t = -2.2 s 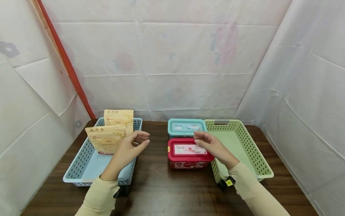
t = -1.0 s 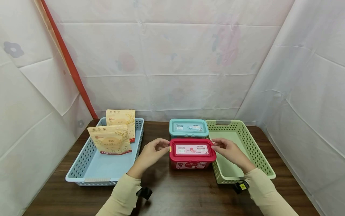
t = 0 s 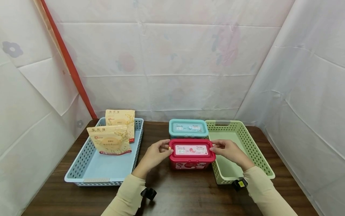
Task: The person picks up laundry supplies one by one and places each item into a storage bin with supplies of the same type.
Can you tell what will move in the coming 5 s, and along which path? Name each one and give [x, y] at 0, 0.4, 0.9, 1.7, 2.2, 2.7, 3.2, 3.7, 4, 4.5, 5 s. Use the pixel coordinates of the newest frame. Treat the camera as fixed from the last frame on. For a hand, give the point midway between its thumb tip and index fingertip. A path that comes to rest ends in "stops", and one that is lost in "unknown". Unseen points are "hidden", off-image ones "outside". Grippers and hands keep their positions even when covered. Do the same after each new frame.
red laundry pod box: [192, 154] [189, 154] [189, 154] [177, 155] [176, 155] [176, 155] [176, 155] [176, 155] [176, 155] [176, 155] [177, 150]
left hand: [167, 146] [164, 147] [164, 147] [151, 148] [151, 147] [151, 150] [150, 150] [151, 150] [151, 150] [152, 150] [151, 144]
right hand: [206, 146] [203, 147] [203, 147] [192, 148] [191, 148] [191, 150] [189, 152] [190, 152] [190, 151] [191, 150] [193, 145]

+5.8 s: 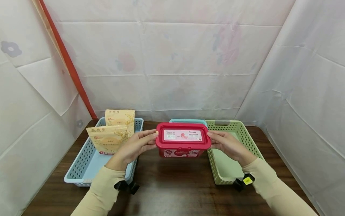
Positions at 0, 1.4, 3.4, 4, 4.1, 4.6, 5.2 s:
red laundry pod box: [183, 140] [200, 134] [238, 130] [236, 130] [236, 131] [233, 132] [231, 134]
left hand: [153, 134] [171, 126] [213, 121] [214, 123] [213, 124] [212, 126] [210, 127]
right hand: [202, 134] [218, 129] [258, 129] [254, 129] [253, 129] [249, 130] [247, 130]

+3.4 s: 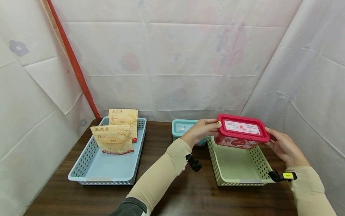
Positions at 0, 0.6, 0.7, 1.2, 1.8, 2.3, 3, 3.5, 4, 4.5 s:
red laundry pod box: [241, 131] [239, 132] [238, 133] [236, 133] [234, 135] [233, 136] stops
left hand: [216, 122] [217, 124] [216, 125] [215, 127] [213, 128] [211, 131] [211, 134] [214, 131] [216, 130] [218, 125]
right hand: [262, 131] [257, 131] [256, 131] [252, 131] [251, 132] stops

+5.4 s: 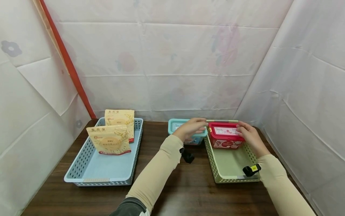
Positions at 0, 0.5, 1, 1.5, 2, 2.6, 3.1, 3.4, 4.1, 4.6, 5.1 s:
teal laundry pod box: [186, 131] [186, 131] [186, 131] [186, 131] [186, 131] [189, 131] [189, 131] [188, 132] [184, 136] [181, 139] [179, 139]
left hand: [203, 121] [194, 118] [184, 114] [171, 113] [167, 116] [166, 122] [165, 123] [164, 124] [159, 127] [156, 129] [154, 130]
right hand: [235, 124] [217, 124] [206, 123] [202, 122] [200, 122] [199, 125] [200, 125] [201, 129] [194, 131] [191, 131] [189, 134]

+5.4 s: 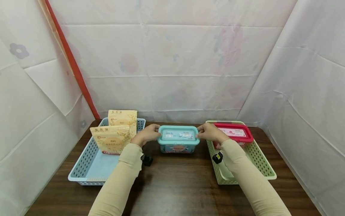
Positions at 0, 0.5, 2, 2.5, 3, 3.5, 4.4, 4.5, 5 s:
teal laundry pod box: [178, 139] [178, 138] [178, 139] [178, 139] [179, 139] [179, 138] [182, 129] [183, 128] [190, 127]
left hand: [157, 131] [156, 132] [156, 134] [156, 134] [156, 135] [155, 133] [155, 121] [155, 120] [161, 120]
right hand: [191, 134] [192, 134] [191, 135] [193, 134] [192, 135] [193, 135] [200, 127] [200, 125] [207, 124]

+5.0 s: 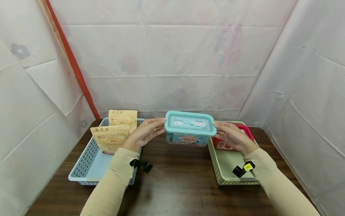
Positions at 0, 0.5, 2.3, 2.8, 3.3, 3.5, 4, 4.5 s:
teal laundry pod box: [190, 128] [200, 131] [241, 143] [245, 145] [244, 151] [244, 153] [242, 157] [242, 157]
left hand: [161, 120] [172, 124] [212, 136] [216, 138] [218, 143] [217, 146] [215, 153] [217, 154]
right hand: [207, 125] [218, 128] unknown

